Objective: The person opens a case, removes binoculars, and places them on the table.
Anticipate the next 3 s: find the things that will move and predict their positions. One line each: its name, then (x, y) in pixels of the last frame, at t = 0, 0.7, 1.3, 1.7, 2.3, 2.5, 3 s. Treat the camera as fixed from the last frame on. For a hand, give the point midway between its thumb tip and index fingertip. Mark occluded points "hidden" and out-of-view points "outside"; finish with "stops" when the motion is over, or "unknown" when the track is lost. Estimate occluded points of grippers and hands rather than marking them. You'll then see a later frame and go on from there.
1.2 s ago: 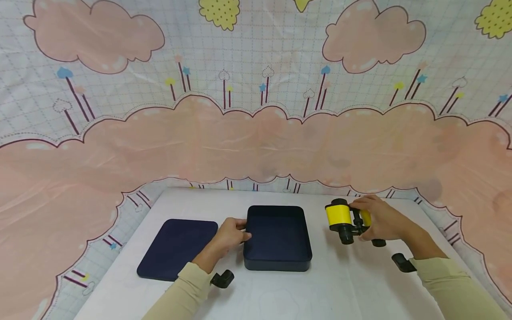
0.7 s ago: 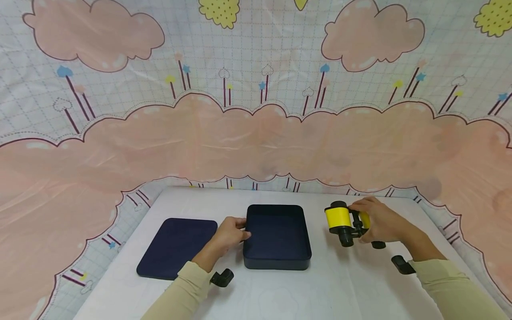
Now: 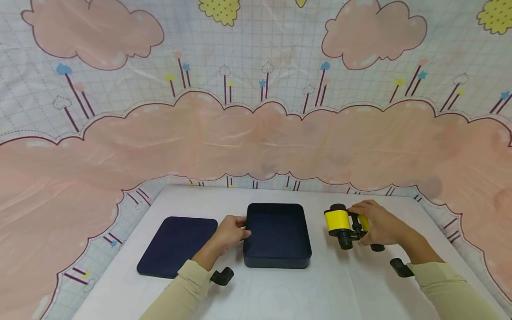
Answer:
right hand: (345, 226) (347, 230) (346, 232) (346, 234) (342, 237) stops

